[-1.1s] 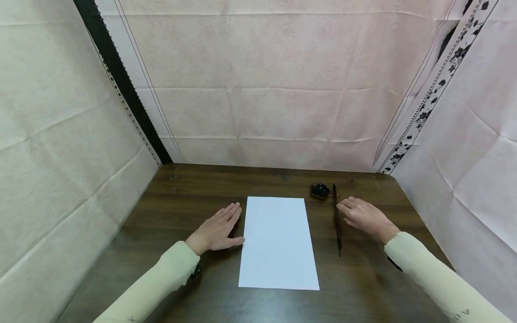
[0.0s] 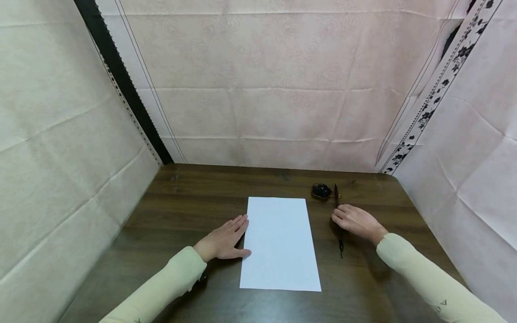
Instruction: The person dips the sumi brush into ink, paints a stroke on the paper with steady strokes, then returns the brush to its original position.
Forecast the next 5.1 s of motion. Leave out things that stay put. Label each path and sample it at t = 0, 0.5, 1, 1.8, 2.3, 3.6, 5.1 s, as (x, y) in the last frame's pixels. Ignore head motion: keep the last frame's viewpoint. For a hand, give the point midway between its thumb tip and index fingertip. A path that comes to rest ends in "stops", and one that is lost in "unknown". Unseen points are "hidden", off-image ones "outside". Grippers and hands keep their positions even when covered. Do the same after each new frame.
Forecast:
dark sumi calligraphy brush: (338, 219) (338, 219) (336, 219) (336, 216) (337, 203) (350, 151) (334, 172)
right hand: (337, 216) (337, 219) (335, 220) (334, 213) (337, 200) (343, 156) (326, 175)

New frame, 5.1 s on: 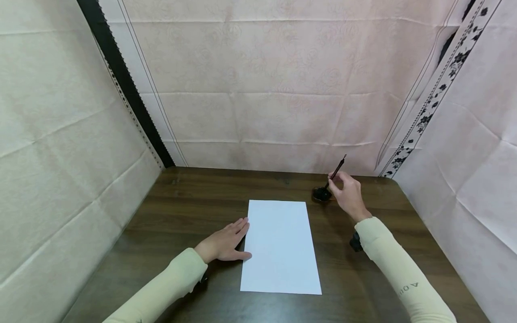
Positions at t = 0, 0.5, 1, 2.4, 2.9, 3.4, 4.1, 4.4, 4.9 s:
dark sumi calligraphy brush: (334, 175) (334, 175) (336, 174) (342, 176) (346, 175) (347, 172) (344, 174) stops
right hand: (327, 178) (327, 180) (330, 177) (336, 179) stops

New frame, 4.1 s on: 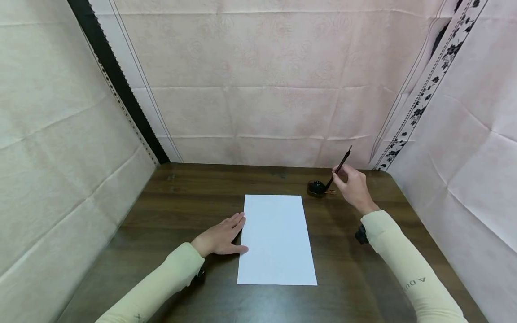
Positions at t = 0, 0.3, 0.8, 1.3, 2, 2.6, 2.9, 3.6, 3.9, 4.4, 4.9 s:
dark sumi calligraphy brush: (338, 168) (340, 168) (337, 169) (334, 169) (337, 168) (333, 162) (326, 160) (296, 174) (287, 183) (277, 199) (275, 209)
right hand: (332, 172) (334, 172) (332, 171) (329, 171) (332, 170) (328, 165) (317, 164) (288, 178) (280, 186) (271, 201) (269, 210)

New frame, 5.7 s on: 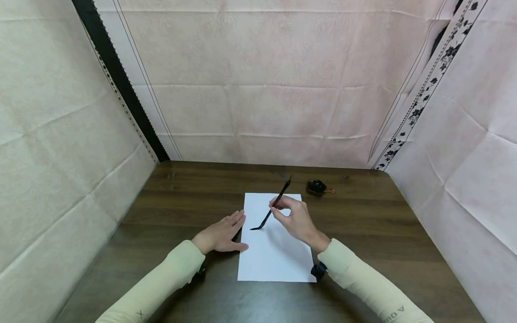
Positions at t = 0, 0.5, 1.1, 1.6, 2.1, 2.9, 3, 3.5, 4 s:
dark sumi calligraphy brush: (275, 204) (281, 203) (294, 204) (301, 203) (316, 181) (340, 167) (339, 168) (338, 185) hidden
right hand: (268, 208) (275, 208) (289, 208) (296, 207) (309, 184) (331, 169) (333, 171) (334, 186) unknown

